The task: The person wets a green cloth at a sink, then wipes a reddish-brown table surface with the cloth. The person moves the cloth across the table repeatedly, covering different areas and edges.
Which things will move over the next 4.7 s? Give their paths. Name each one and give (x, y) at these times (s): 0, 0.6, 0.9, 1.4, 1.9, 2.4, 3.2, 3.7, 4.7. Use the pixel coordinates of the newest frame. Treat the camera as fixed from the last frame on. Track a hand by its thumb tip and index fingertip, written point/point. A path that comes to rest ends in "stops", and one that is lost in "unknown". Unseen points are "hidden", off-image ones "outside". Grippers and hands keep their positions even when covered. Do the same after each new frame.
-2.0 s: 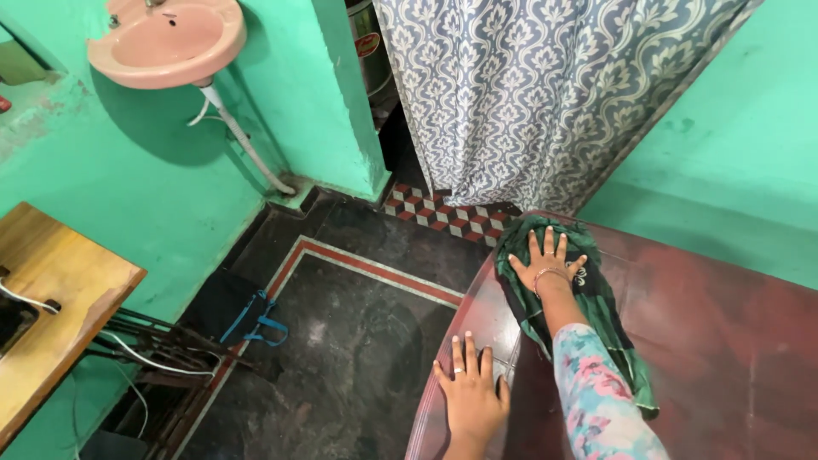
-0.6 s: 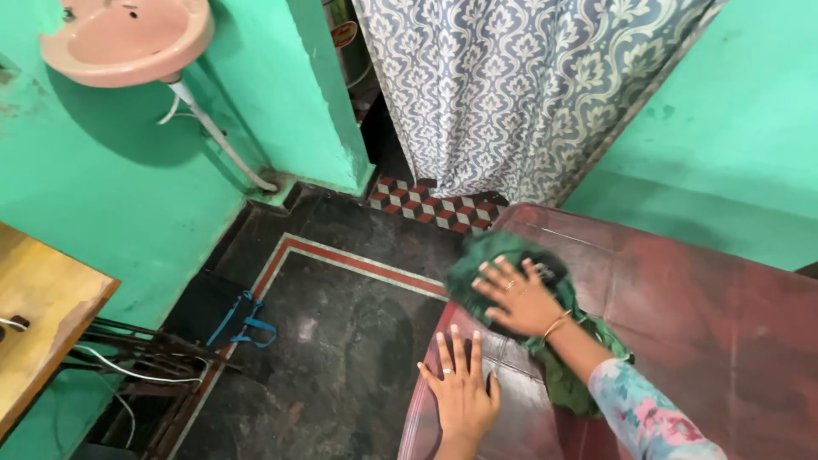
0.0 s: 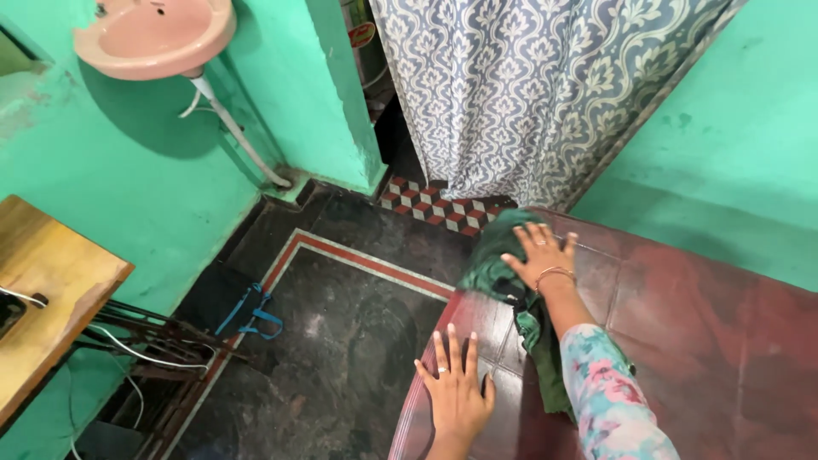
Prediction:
green cloth: (530, 294) (537, 303) (521, 341) (553, 376) (581, 368) (559, 363) (646, 424) (625, 428) (565, 351)
left hand: (489, 375)/(470, 334) (487, 371)/(468, 333) (483, 371)/(465, 330) (486, 380)/(478, 346) (523, 395)/(506, 355) (524, 397)/(508, 355) (520, 394)/(504, 353) stops
right hand: (501, 260)/(512, 229) (520, 287)/(532, 259) (501, 351)/(508, 315) (552, 380)/(562, 341) (546, 344)/(571, 322) (523, 337)/(539, 312) (582, 371)/(603, 346) (549, 415)/(546, 380) (484, 321)/(483, 291)

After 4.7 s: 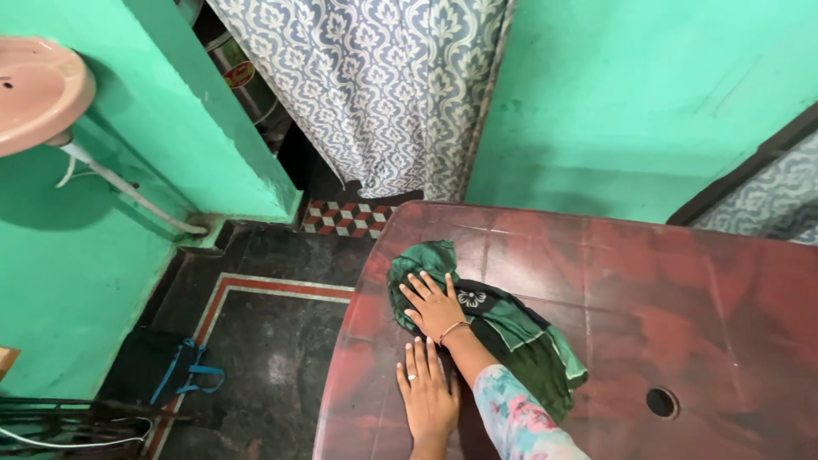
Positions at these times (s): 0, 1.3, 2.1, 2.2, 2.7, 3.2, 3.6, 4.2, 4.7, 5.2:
green cloth: (486, 319) (758, 385) (739, 336) (731, 328) (739, 328) (758, 425) outside outside outside outside
left hand: (451, 372)/(426, 340) (631, 381)/(607, 349) (631, 380)/(605, 347) (631, 379)/(604, 345) (630, 376)/(603, 343) (643, 380)/(612, 345) (638, 378)/(616, 349) (761, 373)/(724, 343) (777, 381)/(730, 350) (779, 377)/(728, 344)
right hand: (409, 312)/(403, 285) (748, 370)/(771, 343) (684, 277)/(697, 252) (682, 264)/(695, 241) (695, 285)/(707, 260) (708, 400)/(721, 368) (732, 445)/(742, 408) outside outside (792, 274)/outside

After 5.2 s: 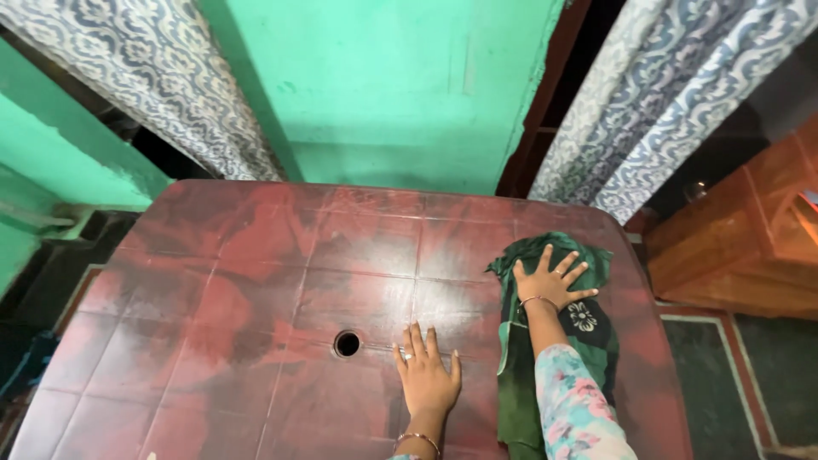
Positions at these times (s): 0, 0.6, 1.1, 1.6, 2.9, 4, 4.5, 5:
green cloth: (557, 326) (536, 319) (590, 347) (558, 372) (513, 457) (599, 357) (588, 309) (565, 285)
left hand: (455, 353)/(428, 327) (455, 353)/(427, 327) (455, 353)/(428, 329) (456, 357)/(429, 332) (462, 377)/(454, 348) (523, 319)/(513, 299) (521, 315)/(511, 292) (524, 314)/(514, 292)
right hand: (515, 263)/(549, 243) (501, 283)/(506, 252) (588, 308)/(602, 289) (528, 341)/(556, 319) (499, 423)/(525, 391) (585, 306)/(612, 279) (524, 253)/(540, 228) (534, 218)/(551, 196)

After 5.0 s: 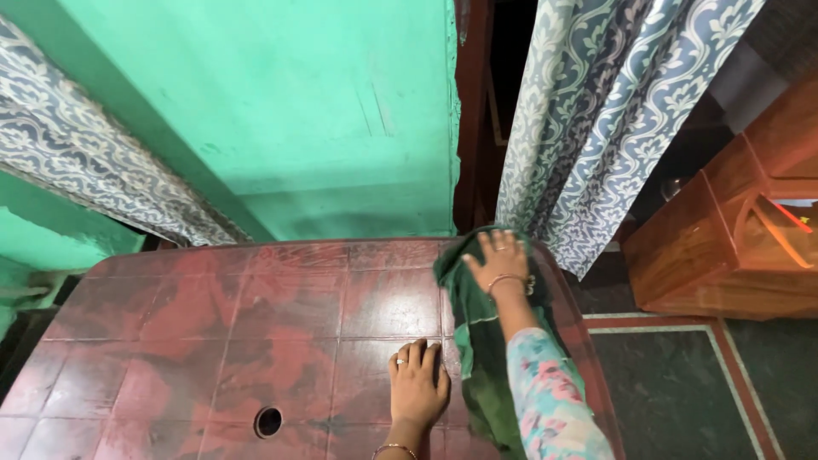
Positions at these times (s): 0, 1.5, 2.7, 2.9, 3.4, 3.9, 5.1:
green cloth: (501, 326) outside outside outside outside outside (511, 457)
left hand: (444, 370)/(435, 344) (453, 451)/(455, 380) outside outside outside/(394, 450) outside/(412, 451) outside/(415, 448)
right hand: (465, 255)/(484, 229) outside outside outside outside (491, 428)/(541, 410) (553, 410)/(598, 394)

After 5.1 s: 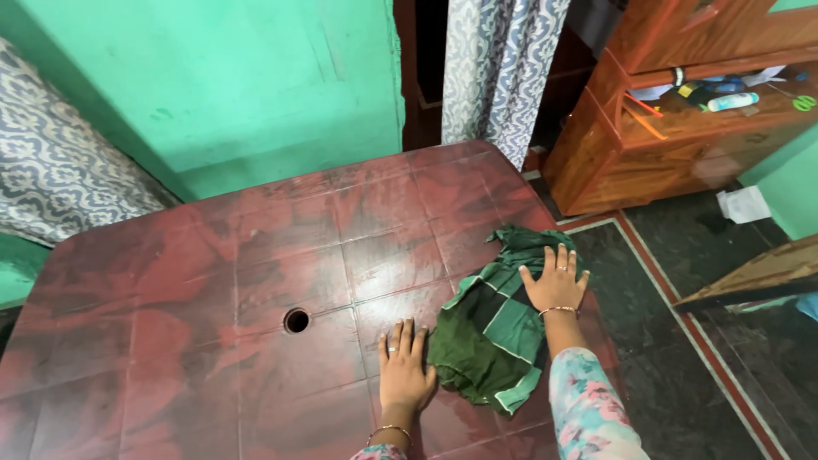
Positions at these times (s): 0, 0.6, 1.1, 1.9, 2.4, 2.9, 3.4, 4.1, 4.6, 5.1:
green cloth: (498, 319) (497, 333) (527, 371) (246, 391) (289, 378) (167, 413) (257, 369) (165, 406) (250, 370) (179, 398)
left hand: (432, 366)/(422, 326) (431, 375)/(422, 331) (406, 357)/(404, 333) (154, 436)/(132, 411) (114, 432)/(88, 419) (100, 441)/(74, 421) (95, 438)/(64, 417) (93, 450)/(60, 429) (74, 452)/(43, 452) (77, 452)/(43, 456)
right hand: (521, 269)/(550, 246) (491, 317)/(518, 294) (527, 370)/(569, 354) (221, 422)/(241, 379) (306, 357)/(325, 322) (91, 438)/(83, 405) (253, 334)/(264, 301) (128, 408)/(108, 385) (239, 350)/(233, 339) (103, 421)/(92, 387)

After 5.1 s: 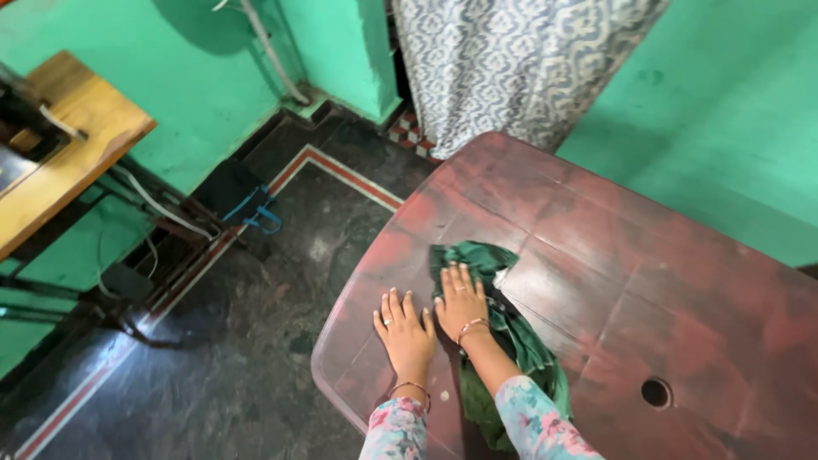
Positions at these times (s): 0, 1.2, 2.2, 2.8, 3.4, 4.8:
green cloth: (496, 335) (462, 258) (466, 281) (457, 289) (553, 247) (541, 227)
right hand: (439, 300)/(446, 269) (440, 212)/(431, 191) (452, 257)/(447, 246) (435, 299)/(425, 270) (540, 236)/(544, 210) (479, 206)/(492, 195)

